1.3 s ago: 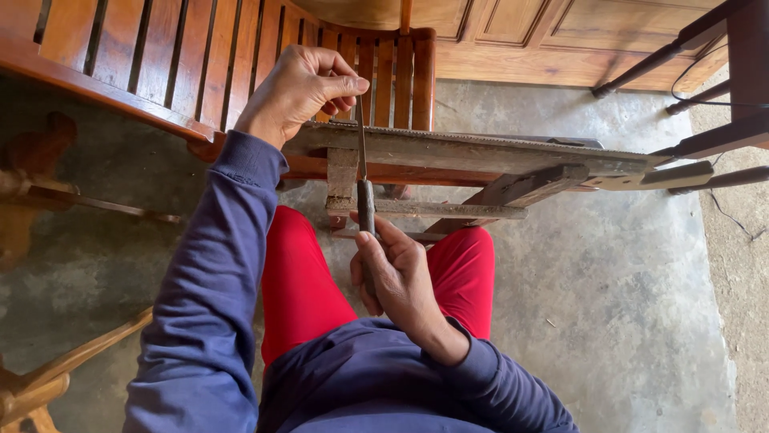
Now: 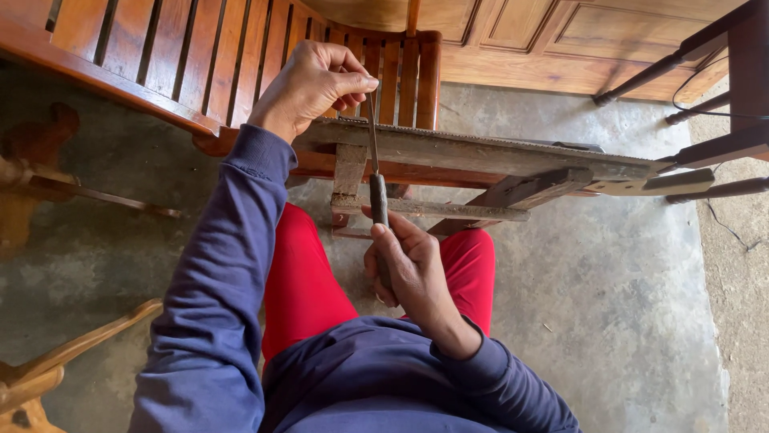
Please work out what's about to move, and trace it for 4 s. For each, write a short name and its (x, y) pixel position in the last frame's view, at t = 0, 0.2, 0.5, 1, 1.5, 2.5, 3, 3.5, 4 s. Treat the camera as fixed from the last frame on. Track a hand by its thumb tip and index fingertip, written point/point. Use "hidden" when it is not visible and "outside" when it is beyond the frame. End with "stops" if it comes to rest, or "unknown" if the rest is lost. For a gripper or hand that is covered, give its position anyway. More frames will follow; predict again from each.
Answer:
metal file with dark handle: (377, 188) (377, 161) (371, 165) (373, 174) (374, 182) (378, 201) (372, 182) (379, 199) (371, 158)
left hand: (374, 80)/(368, 82) (366, 59)/(363, 64) (360, 57)/(363, 57) (358, 61)/(367, 62) (363, 68)/(367, 70) (373, 91)/(373, 94) (366, 67)/(368, 71) (374, 88)/(372, 91) (361, 51)/(362, 55)
right hand: (380, 225)/(362, 208) (382, 196)/(363, 184) (365, 205)/(362, 187) (362, 222)/(378, 188) (371, 226)/(368, 202) (379, 245)/(367, 224) (374, 223)/(359, 205) (382, 241)/(368, 221) (365, 200)/(361, 182)

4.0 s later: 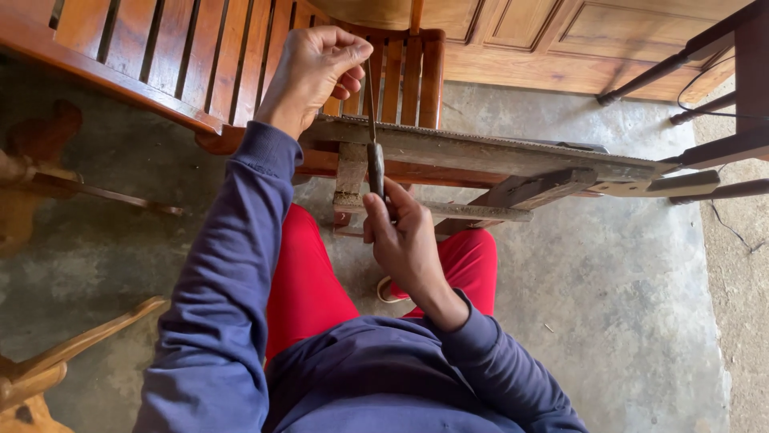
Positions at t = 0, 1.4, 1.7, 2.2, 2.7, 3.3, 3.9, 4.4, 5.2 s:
metal file with dark handle: (375, 156) (379, 180) (373, 155) (379, 192) (378, 156) (369, 184) (374, 191) (372, 155) (374, 192)
left hand: (366, 49)/(366, 52) (375, 78)/(372, 81) (370, 54)/(370, 59) (377, 86)/(373, 90) (373, 60)/(371, 65) (367, 73)/(364, 79) (373, 82)/(371, 88) (366, 52)/(368, 58) (373, 84)/(370, 89)
right hand: (368, 199)/(365, 181) (375, 224)/(364, 206) (369, 197)/(359, 181) (377, 236)/(361, 219) (383, 192)/(362, 183) (367, 230)/(354, 211) (369, 241)/(359, 218) (369, 198)/(358, 182) (375, 233)/(358, 220)

